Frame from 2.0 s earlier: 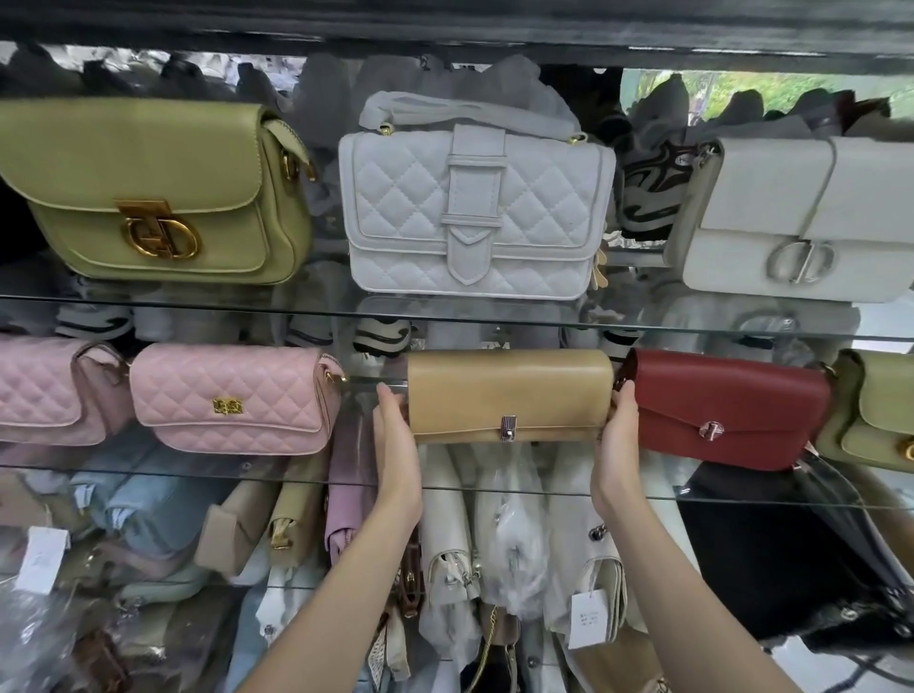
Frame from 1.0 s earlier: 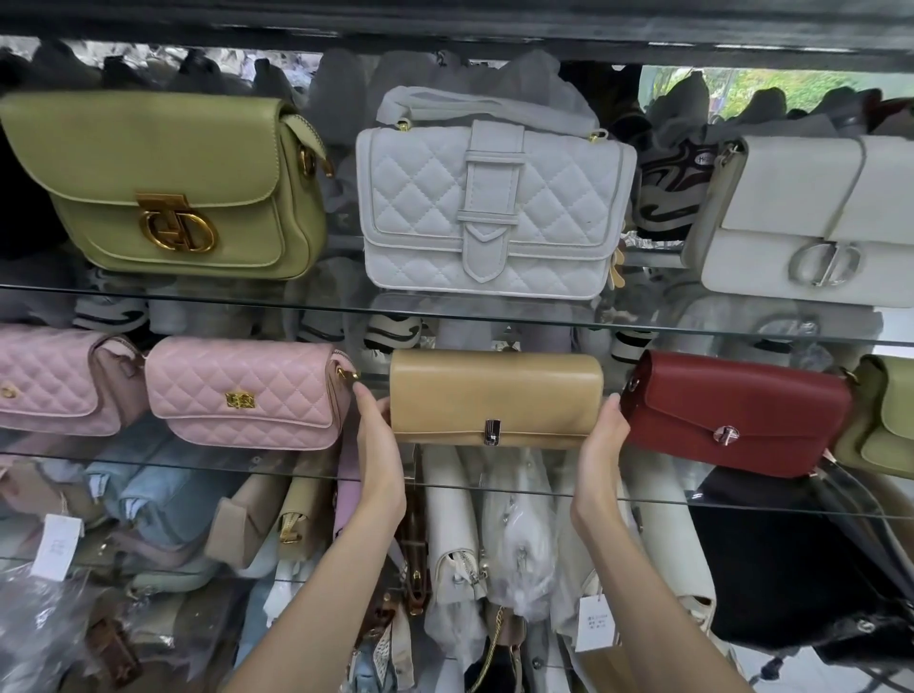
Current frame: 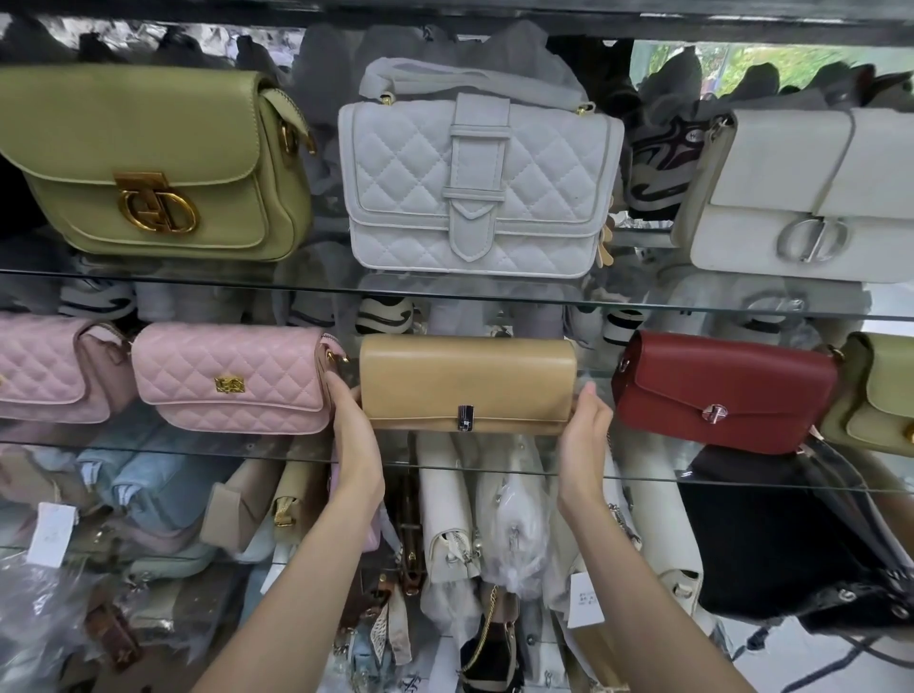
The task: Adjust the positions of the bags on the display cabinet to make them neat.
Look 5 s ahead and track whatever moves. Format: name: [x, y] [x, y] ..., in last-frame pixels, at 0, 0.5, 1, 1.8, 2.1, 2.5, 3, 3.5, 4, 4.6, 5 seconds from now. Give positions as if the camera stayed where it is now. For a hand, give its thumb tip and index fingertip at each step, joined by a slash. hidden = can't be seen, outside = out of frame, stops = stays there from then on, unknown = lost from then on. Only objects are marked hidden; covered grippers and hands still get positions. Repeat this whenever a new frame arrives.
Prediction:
white flap bag with silver CD buckle: [814, 196] [814, 196] [814, 196] [814, 196] [814, 196] [814, 196] [814, 196] [810, 199] [820, 198] [797, 204] [789, 201]
left hand: [326, 371]/[373, 374] [322, 372]/[369, 379] [323, 380]/[342, 381] [326, 370]/[350, 383] [354, 391]/[365, 387] [547, 281]/[584, 303] [726, 147]/[739, 176] [722, 127]/[721, 157] [740, 121]/[775, 143] [709, 135]/[698, 164] [696, 140]/[728, 168]
right hand: [592, 385]/[579, 390] [602, 379]/[586, 387] [592, 386]/[579, 392] [605, 389]/[581, 401] [630, 392]/[613, 392] [815, 312]/[782, 304] outside outside outside outside outside

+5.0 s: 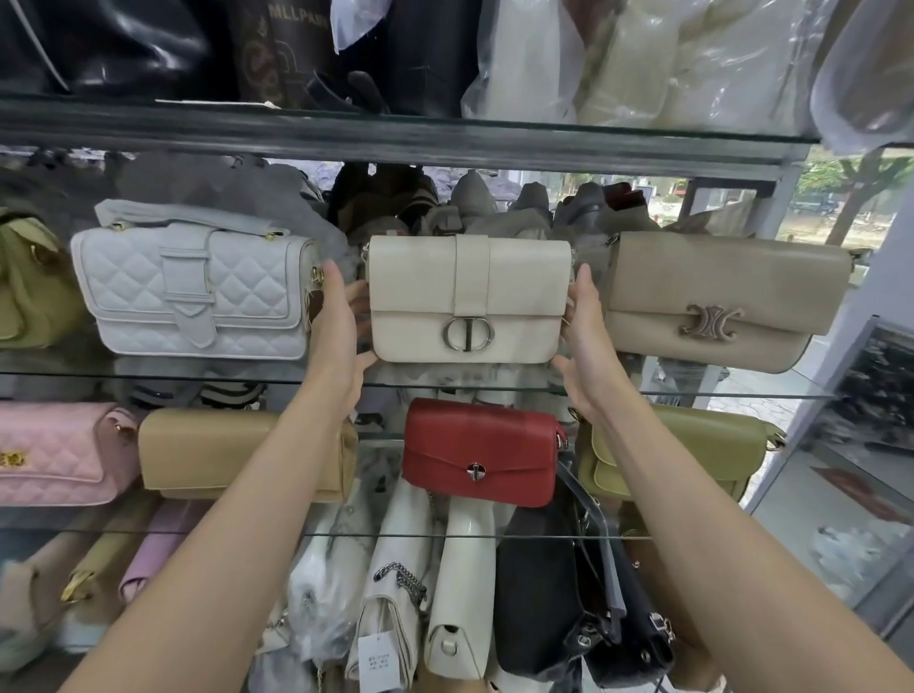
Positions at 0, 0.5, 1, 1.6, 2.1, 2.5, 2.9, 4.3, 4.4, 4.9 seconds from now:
red flap bag: [480, 451] [480, 451] [480, 451] [480, 451] [480, 451] [480, 451] [481, 449] [462, 456] stops
left hand: [332, 262]/[385, 279] [342, 261]/[384, 280] [348, 263]/[380, 280] [347, 269]/[381, 283] [367, 387]/[382, 386] [378, 429]/[401, 435] [374, 422]/[414, 426] [348, 444]/[387, 443] [348, 445]/[387, 442] [344, 451]/[380, 446]
right hand: [581, 261]/[542, 274] [586, 280]/[565, 287] [578, 283]/[539, 292] [579, 282]/[545, 299] [606, 384]/[577, 400] [584, 437]/[562, 441] [583, 432]/[569, 442] [580, 456]/[563, 454] stops

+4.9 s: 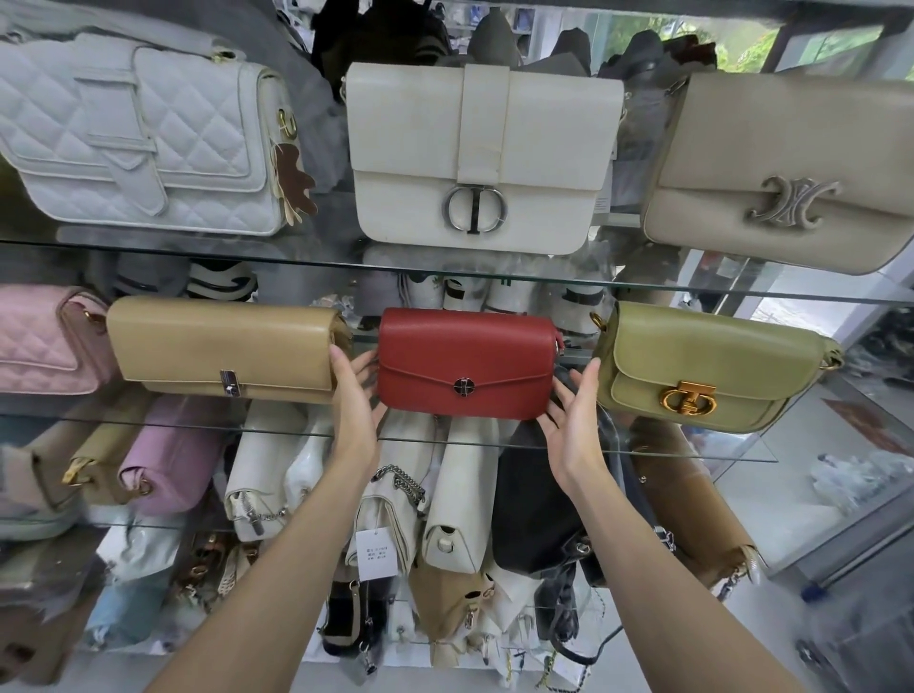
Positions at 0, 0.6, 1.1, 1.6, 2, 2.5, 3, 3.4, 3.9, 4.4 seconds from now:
small olive green bag with gold buckle: [707, 366] [707, 366] [707, 366] [696, 367] [692, 366] [680, 369] [686, 370] [694, 370] [710, 374] [723, 376]
left hand: [333, 349]/[376, 347] [329, 353]/[362, 356] [602, 317]/[634, 342] [602, 332]/[595, 336] [607, 331]/[579, 340] [581, 354]/[572, 349] [593, 354]/[582, 346] [597, 353]/[590, 343] [614, 356]/[605, 347] [639, 358]/[628, 374]
right hand: [592, 363]/[578, 368] [595, 371]/[568, 373] [802, 364]/[775, 370] [815, 374]/[785, 380] [835, 372]/[778, 370] [818, 372]/[764, 369] [822, 380]/[771, 375] [827, 381]/[777, 369] [820, 379]/[783, 368] [815, 383]/[810, 378]

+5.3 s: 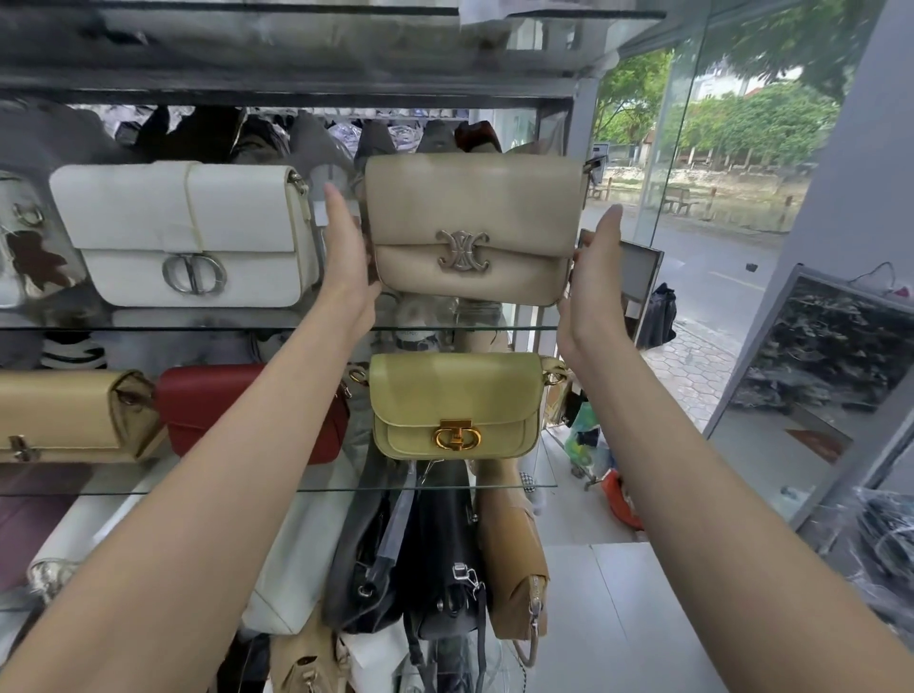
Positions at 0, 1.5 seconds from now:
left hand: [333, 175]/[383, 202] [323, 180]/[355, 199]
right hand: [609, 199]/[574, 228] [576, 200]/[555, 221]

